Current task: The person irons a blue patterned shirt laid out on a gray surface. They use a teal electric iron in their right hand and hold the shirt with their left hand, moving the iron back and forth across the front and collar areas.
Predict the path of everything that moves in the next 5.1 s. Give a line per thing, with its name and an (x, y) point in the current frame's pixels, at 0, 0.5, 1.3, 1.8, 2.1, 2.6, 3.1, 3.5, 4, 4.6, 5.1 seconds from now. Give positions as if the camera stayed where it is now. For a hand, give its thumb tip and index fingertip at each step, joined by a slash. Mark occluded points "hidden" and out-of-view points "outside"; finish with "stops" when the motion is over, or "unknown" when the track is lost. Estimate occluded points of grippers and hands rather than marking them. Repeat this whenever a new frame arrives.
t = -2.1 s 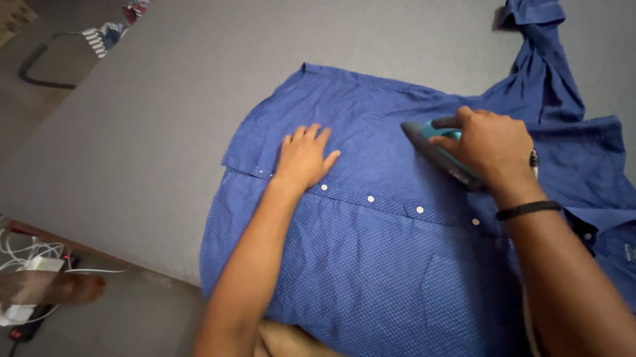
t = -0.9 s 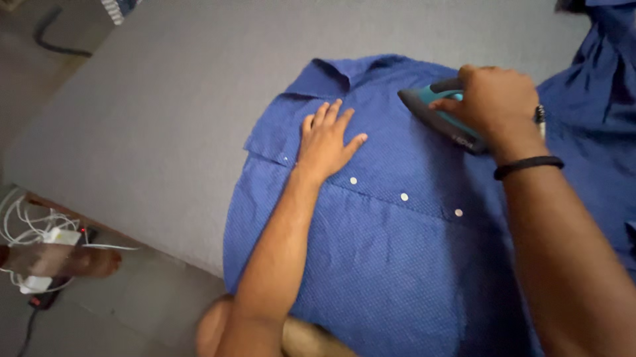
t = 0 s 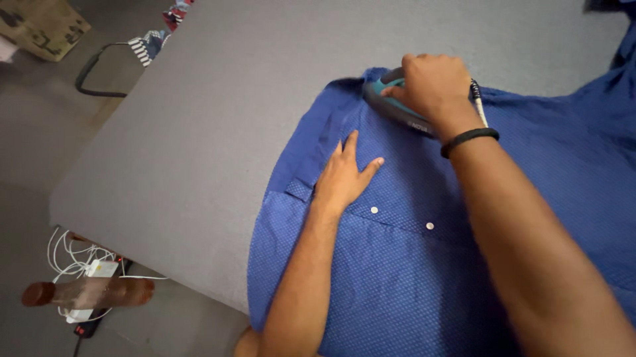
teal electric iron: (402, 101) (380, 102) (392, 139) (389, 161) (412, 171) (420, 178) (514, 151) (520, 194) (583, 198) (517, 247) (479, 280)
left hand: (383, 161)/(350, 128) (363, 153)/(320, 125) (359, 147)/(314, 128) (362, 138)/(348, 127) (360, 145)/(342, 130) (360, 153)/(347, 129) (373, 158)/(347, 130) (373, 158)/(342, 128) (374, 155)/(342, 125) (378, 151)/(349, 122) (379, 149)/(352, 124)
right hand: (384, 94)/(411, 75) (365, 98)/(388, 76) (377, 140)/(399, 113) (371, 163)/(390, 132) (401, 178)/(421, 147) (404, 187)/(423, 155) (496, 147)/(501, 120) (505, 203)/(522, 167) (560, 207)/(558, 169) (503, 220)/(497, 177) (485, 246)/(484, 235)

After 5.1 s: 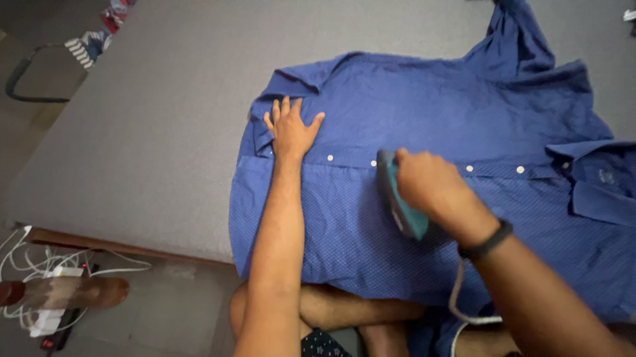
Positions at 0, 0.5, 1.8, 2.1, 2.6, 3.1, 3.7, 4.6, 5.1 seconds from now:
teal electric iron: (405, 196) (406, 205) (358, 227) (390, 266) (439, 200) (445, 223) (456, 240) (503, 216) (496, 209)
right hand: (405, 167)/(405, 163) (408, 174)/(409, 172) (352, 201)/(355, 194) (384, 245)/(386, 231) (440, 174)/(445, 163) (444, 198)/(453, 190) (455, 216)/(465, 203) (503, 192)/(508, 180) (499, 186)/(506, 174)

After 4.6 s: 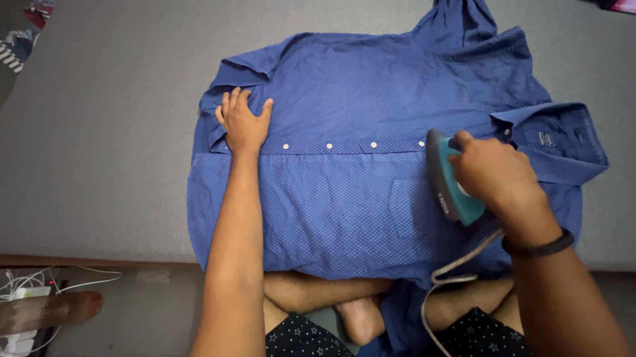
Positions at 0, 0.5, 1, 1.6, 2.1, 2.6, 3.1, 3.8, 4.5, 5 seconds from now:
teal electric iron: (456, 179) (449, 174) (447, 85) (452, 77) (444, 88) (384, 122) (324, 118) (283, 79) (271, 68) (254, 67)
left hand: (271, 103)/(247, 93) (267, 101)/(244, 91) (268, 105)/(243, 95) (263, 109)/(238, 98) (257, 109)/(233, 101) (257, 112)/(230, 98) (253, 111)/(226, 99) (250, 112)/(227, 99) (250, 113)/(224, 99) (252, 112)/(220, 98)
right hand: (453, 156)/(458, 144) (449, 151)/(455, 138) (442, 71)/(441, 45) (443, 87)/(456, 56) (435, 101)/(442, 74) (374, 131)/(383, 103) (313, 127)/(324, 98) (264, 80)/(277, 59) (255, 66)/(272, 47) (241, 73)/(248, 49)

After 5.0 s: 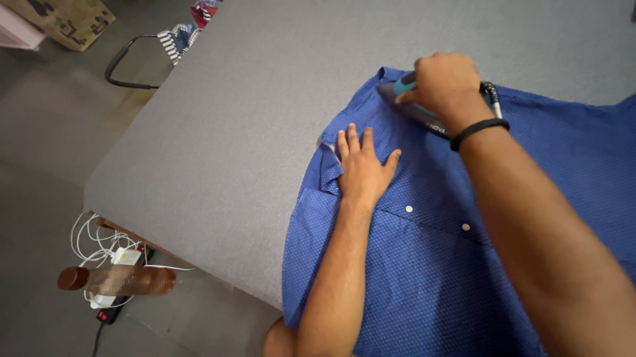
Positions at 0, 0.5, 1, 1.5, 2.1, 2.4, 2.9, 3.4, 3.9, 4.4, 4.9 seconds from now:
teal electric iron: (415, 103) (408, 102) (432, 156) (489, 158) (520, 125) (574, 149) outside outside outside (626, 181) (604, 205)
blue patterned shirt: (507, 236) (507, 236) (507, 236) (507, 236) (507, 236) (507, 236) (507, 236) (520, 233) (508, 234) (517, 236) (529, 250)
left hand: (398, 153)/(367, 128) (400, 153)/(357, 128) (371, 142)/(359, 126) (391, 148)/(355, 125) (392, 147)/(354, 124) (396, 148)/(356, 124) (402, 149)/(358, 125) (430, 143)/(398, 113) (419, 110)/(424, 90) (374, 140)/(359, 121) (366, 226)/(357, 192)
right hand: (399, 106)/(415, 81) (393, 105)/(407, 82) (412, 168)/(415, 135) (469, 163)/(476, 132) (504, 118)/(523, 95) (553, 135)/(582, 112) (617, 153)/outside (624, 161)/outside (616, 156)/outside (600, 177)/(629, 143) (580, 210)/(594, 168)

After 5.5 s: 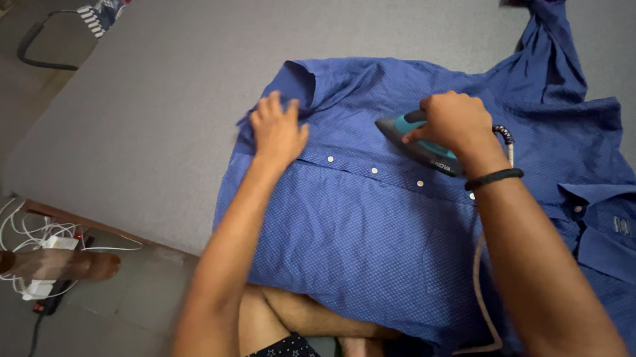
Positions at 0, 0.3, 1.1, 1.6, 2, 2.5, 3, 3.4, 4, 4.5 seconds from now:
teal electric iron: (422, 142) (419, 134) (417, 131) (421, 143) (422, 146) (416, 148) (410, 146) (408, 147) (398, 134) (393, 119)
left hand: (307, 126)/(290, 98) (331, 64)/(322, 62) (341, 73)/(334, 60) (295, 118)/(262, 99) (260, 109)/(247, 112) (322, 118)/(312, 102) (341, 94)/(324, 77) (347, 88)/(322, 64) (344, 129)/(333, 105) (346, 142)/(322, 103)
right hand: (408, 143)/(426, 115) (404, 134)/(418, 109) (402, 130)/(421, 105) (407, 146)/(417, 116) (401, 147)/(420, 118) (398, 145)/(419, 118) (396, 143)/(415, 117) (395, 150)/(409, 125) (384, 127)/(398, 113) (377, 113)/(390, 95)

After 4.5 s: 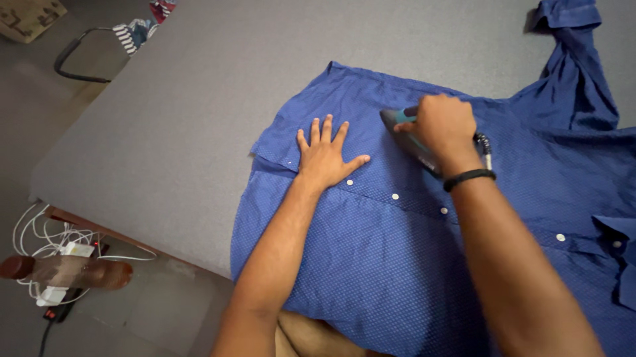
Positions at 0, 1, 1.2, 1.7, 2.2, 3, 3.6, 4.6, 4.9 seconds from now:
teal electric iron: (414, 139) (399, 112) (389, 104) (369, 86) (358, 91) (359, 146) (511, 144) (525, 158) (466, 163)
left hand: (367, 160)/(344, 123) (350, 141)/(316, 109) (349, 140)/(314, 112) (347, 140)/(308, 111) (324, 130)/(299, 113) (312, 123)/(301, 112) (326, 128)/(301, 110) (327, 127)/(299, 109) (332, 122)/(317, 105)
right hand: (398, 134)/(412, 116) (385, 111)/(402, 89) (375, 105)/(387, 85) (353, 85)/(368, 65) (347, 94)/(360, 69) (348, 150)/(352, 127) (490, 130)/(524, 118) (504, 156)/(523, 133) (450, 166)/(465, 141)

